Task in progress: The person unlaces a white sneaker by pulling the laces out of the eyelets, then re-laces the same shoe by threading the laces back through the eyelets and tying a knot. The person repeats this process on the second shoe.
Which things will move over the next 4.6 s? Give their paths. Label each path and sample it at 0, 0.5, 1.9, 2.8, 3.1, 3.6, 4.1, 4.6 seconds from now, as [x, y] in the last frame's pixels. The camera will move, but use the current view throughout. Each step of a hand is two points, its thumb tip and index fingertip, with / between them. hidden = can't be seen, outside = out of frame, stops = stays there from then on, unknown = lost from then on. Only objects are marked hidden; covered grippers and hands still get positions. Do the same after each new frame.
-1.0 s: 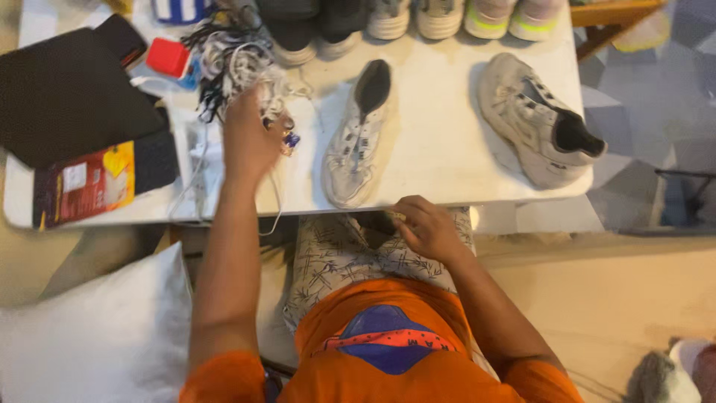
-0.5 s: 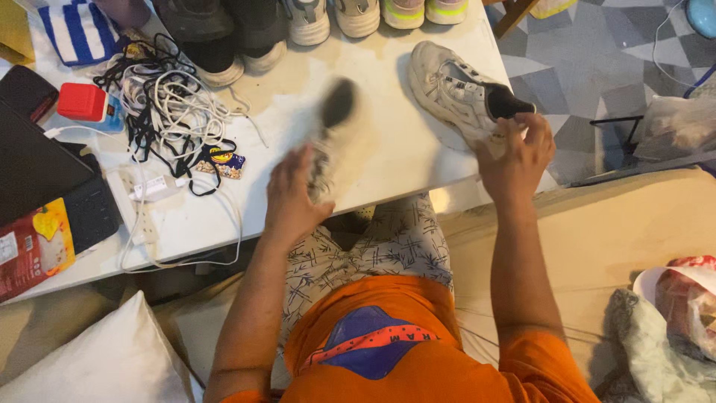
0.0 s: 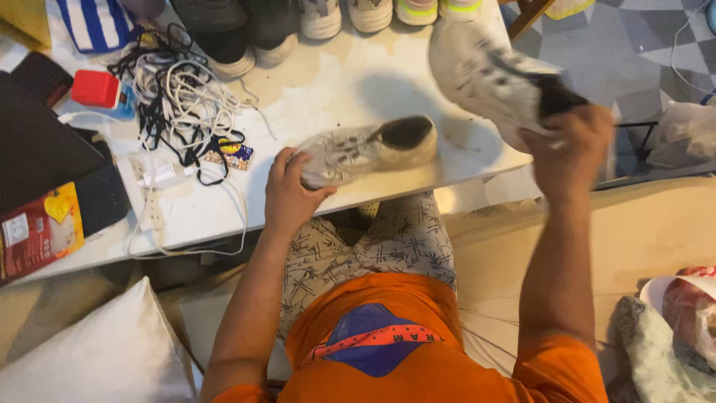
dirty white sneaker: [364, 151] [356, 112] [592, 112] hidden hidden hidden hidden hidden
dirty white sneaker: [503, 90] [375, 166] [556, 113] hidden hidden hidden hidden hidden
pale sneaker with neon yellow heel: [417, 11] [417, 11] [417, 11] [417, 11] outside [439, 79] [333, 139] [326, 134]
pale sneaker with neon yellow heel: [461, 8] [461, 8] [461, 8] [461, 8] outside [492, 72] [383, 117] [374, 122]
left hand: [333, 189]/[307, 152] [295, 150]/[282, 123] [304, 144]/[292, 131] [315, 152]/[306, 145] [321, 154]/[314, 149] [312, 152]/[309, 150] [320, 167]/[308, 140] [299, 160]/[297, 141]
right hand: [524, 139]/[548, 132] [419, 178]/[427, 157] [579, 153]/[582, 147] [590, 75]/[592, 79] [434, 17]/outside [450, 137]/[480, 134] [352, 200]/[367, 163] outside

